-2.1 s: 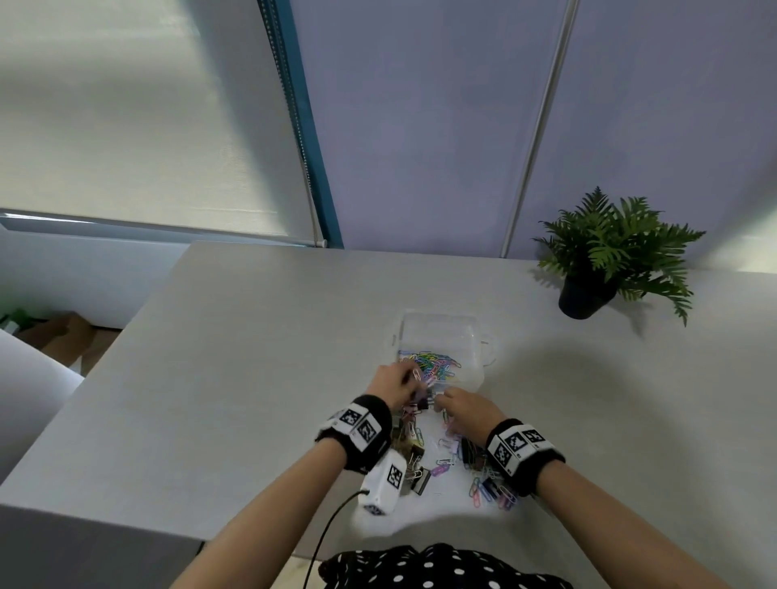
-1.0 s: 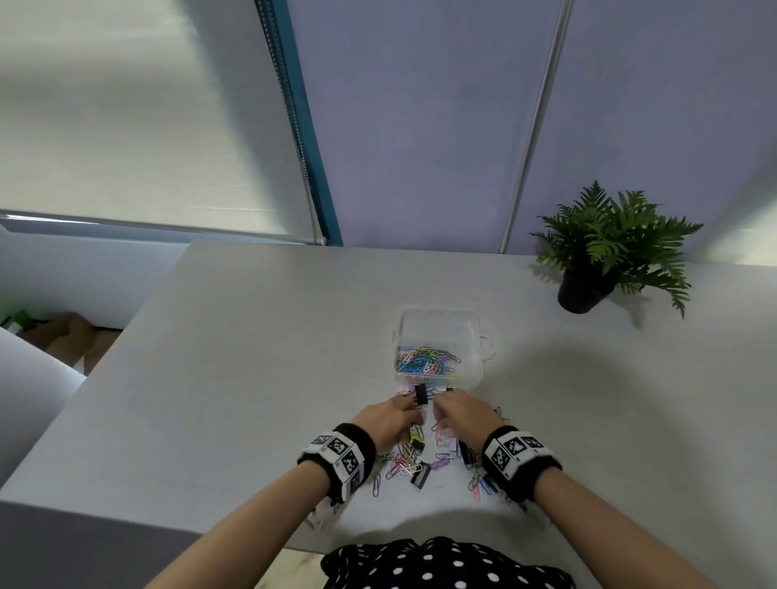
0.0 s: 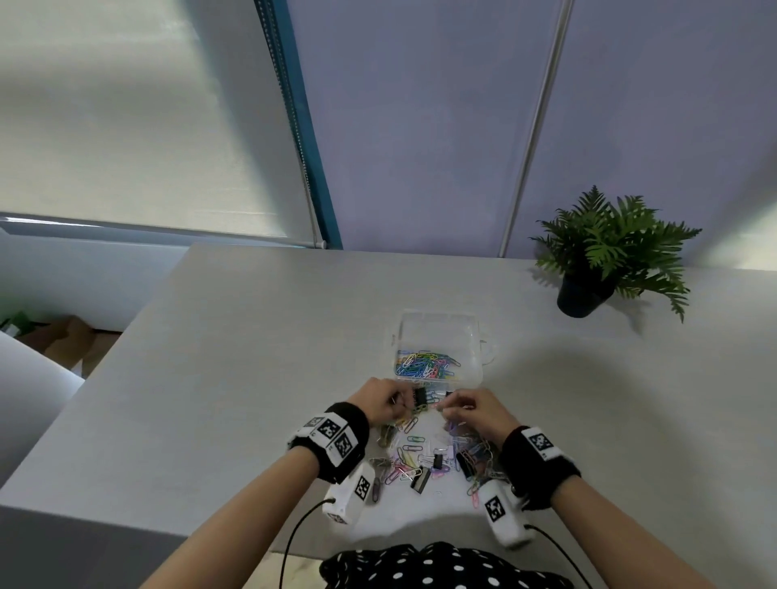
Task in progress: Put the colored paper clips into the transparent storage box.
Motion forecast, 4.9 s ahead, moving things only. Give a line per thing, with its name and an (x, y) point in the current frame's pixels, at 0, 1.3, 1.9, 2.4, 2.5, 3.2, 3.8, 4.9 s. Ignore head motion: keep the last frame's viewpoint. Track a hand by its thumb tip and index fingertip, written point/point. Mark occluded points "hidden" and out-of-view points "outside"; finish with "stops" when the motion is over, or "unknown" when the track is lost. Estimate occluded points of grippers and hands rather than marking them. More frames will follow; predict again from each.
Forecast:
large black binder clip: (420, 396) (420, 396) (420, 396) (420, 396) (420, 396) (420, 396) (430, 425) (442, 442)
left hand: (399, 407)/(407, 405) (393, 439)/(399, 427) (374, 437)/(382, 434) (386, 462)/(389, 457) (388, 462)/(389, 454) (387, 392)/(390, 393) (400, 384)/(408, 385) (403, 400)/(404, 384)
right hand: (445, 414)/(439, 412) (418, 439)/(409, 420) (433, 433)/(425, 436) (431, 381)/(437, 382) (435, 371)/(440, 371) (433, 385)/(431, 384) (439, 456)/(430, 429) (441, 408)/(437, 406)

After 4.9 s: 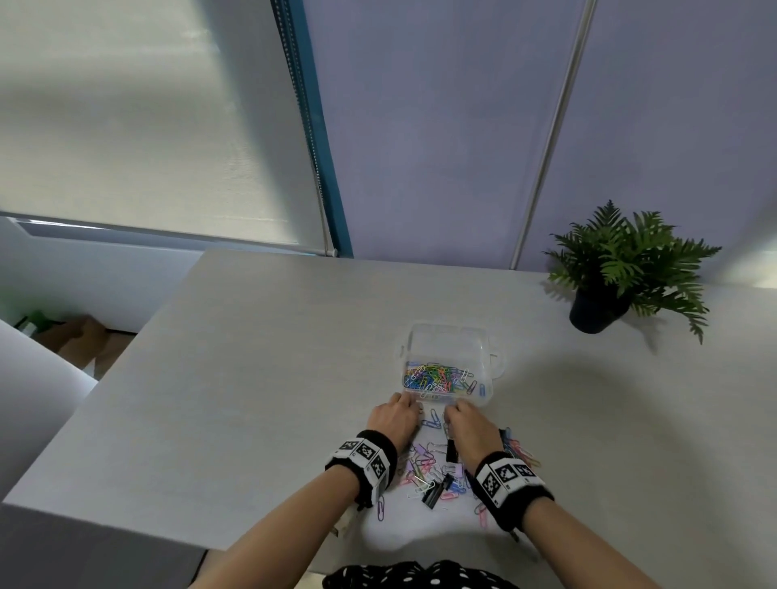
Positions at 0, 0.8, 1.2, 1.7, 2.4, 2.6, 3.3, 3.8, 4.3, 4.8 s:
mint green binder clip: hidden hidden hidden hidden hidden hidden hidden hidden (349, 408) (340, 426)
left hand: (411, 413)/(412, 396) (404, 400)/(412, 403) (413, 360)/(416, 361) (400, 361)/(406, 363) (407, 409)/(404, 402) (399, 411)/(400, 410) (411, 358)/(415, 358) (382, 441)/(392, 426) (357, 415)/(355, 407) (377, 433)/(376, 420)
right hand: (450, 422)/(445, 420) (445, 416)/(445, 421) (435, 421)/(427, 416) (435, 426)/(425, 415) (455, 370)/(448, 362) (462, 394)/(447, 384) (464, 408)/(432, 390) (400, 456)/(394, 429) (433, 442)/(418, 438) (382, 464)/(394, 422)

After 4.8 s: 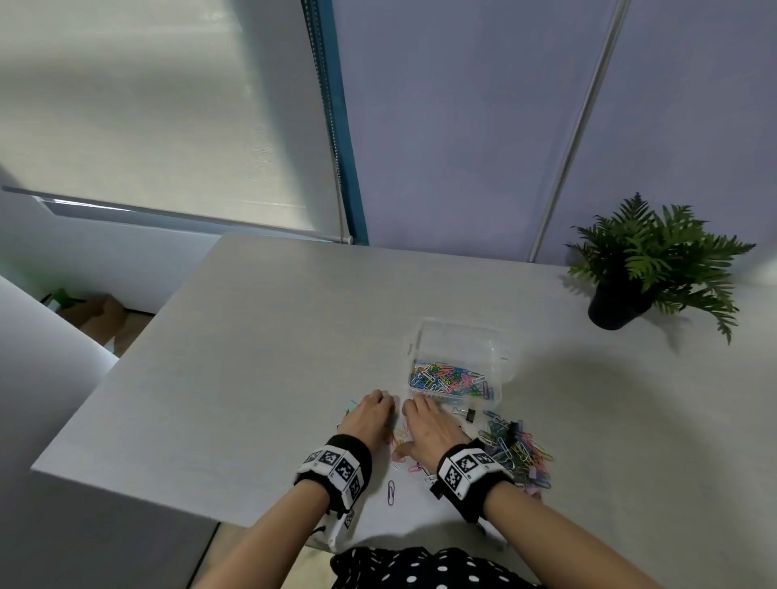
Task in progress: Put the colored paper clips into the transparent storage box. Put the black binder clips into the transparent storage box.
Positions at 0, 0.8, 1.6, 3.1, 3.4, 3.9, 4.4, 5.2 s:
left hand: (389, 420)/(388, 407) (411, 400)/(421, 405) (382, 482)/(385, 431) (430, 371)/(439, 372) (435, 379)/(444, 374) (417, 470)/(410, 436) (410, 445)/(411, 434) (442, 354)/(443, 356)
right hand: (393, 450)/(406, 410) (454, 407)/(451, 405) (417, 440)/(424, 423) (481, 370)/(479, 366) (477, 391)/(469, 391) (439, 446)/(424, 419) (433, 443)/(428, 438) (483, 367)/(485, 364)

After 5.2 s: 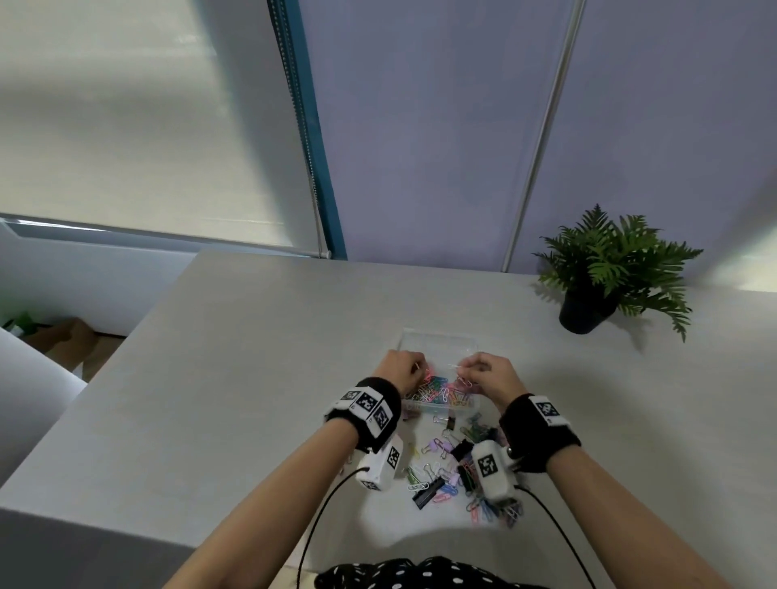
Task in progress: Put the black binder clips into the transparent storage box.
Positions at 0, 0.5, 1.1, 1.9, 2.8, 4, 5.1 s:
large black binder clip: (424, 497) (424, 497) (424, 497) (387, 452) (378, 435) stops
left hand: (420, 364)/(421, 366) (362, 445)/(377, 449) (400, 465)/(406, 456) (343, 441)/(367, 442) (402, 479)/(410, 470) (428, 378)/(432, 375) (442, 515)/(427, 452)
right hand: (460, 374)/(462, 372) (432, 431)/(430, 434) (409, 439)/(408, 432) (423, 434)/(423, 437) (452, 503)/(441, 492) (467, 374)/(464, 376) (465, 514)/(453, 470)

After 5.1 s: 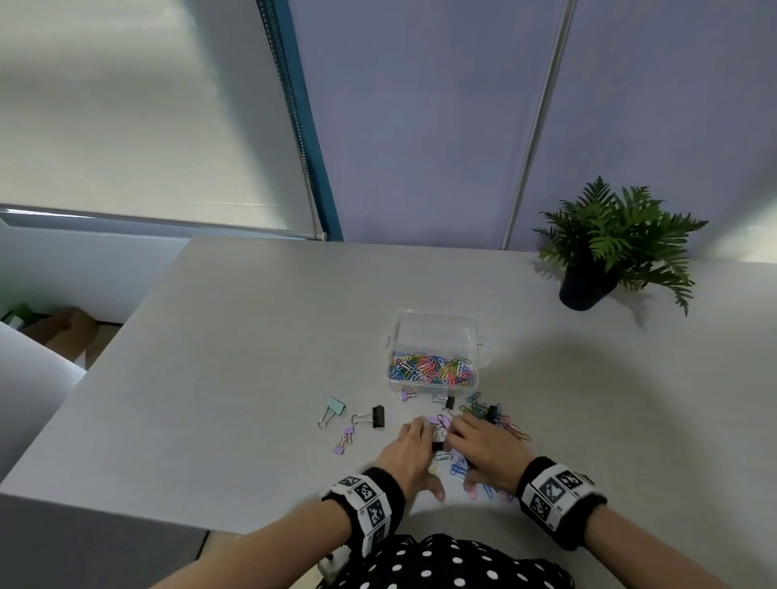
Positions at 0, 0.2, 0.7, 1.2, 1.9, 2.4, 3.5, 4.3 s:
left hand: (443, 491)/(427, 431) (434, 468)/(428, 432) (423, 459)/(430, 465) (421, 465)/(426, 467) (439, 342)/(436, 355) (399, 460)/(415, 447) (438, 454)/(440, 448) (436, 463)/(448, 467)
right hand: (465, 490)/(453, 448) (471, 487)/(459, 460) (468, 495)/(464, 470) (453, 443)/(460, 440) (458, 360)/(457, 358) (493, 477)/(481, 467) (518, 464)/(496, 437) (487, 475)/(478, 464)

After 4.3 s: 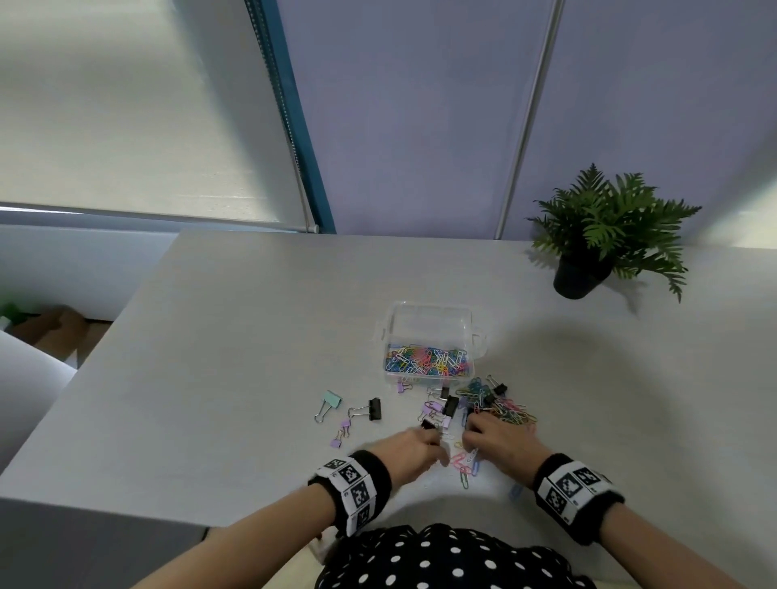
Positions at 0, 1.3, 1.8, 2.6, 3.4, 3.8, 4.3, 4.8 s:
colored paper clips: (480, 413) (480, 413) (480, 413) (455, 431) (444, 438) stops
left hand: (433, 454)/(445, 457) (430, 365)/(426, 365) (419, 333)/(428, 334) (428, 445)/(449, 414) (413, 407)/(418, 390) (404, 399)/(409, 396) (421, 360)/(425, 355) (404, 358)/(419, 361)
right hand: (484, 464)/(475, 453) (463, 355)/(453, 360) (461, 341)/(443, 339) (474, 444)/(459, 403) (470, 412)/(465, 409) (470, 407)/(464, 403) (474, 357)/(471, 353) (476, 364)/(461, 364)

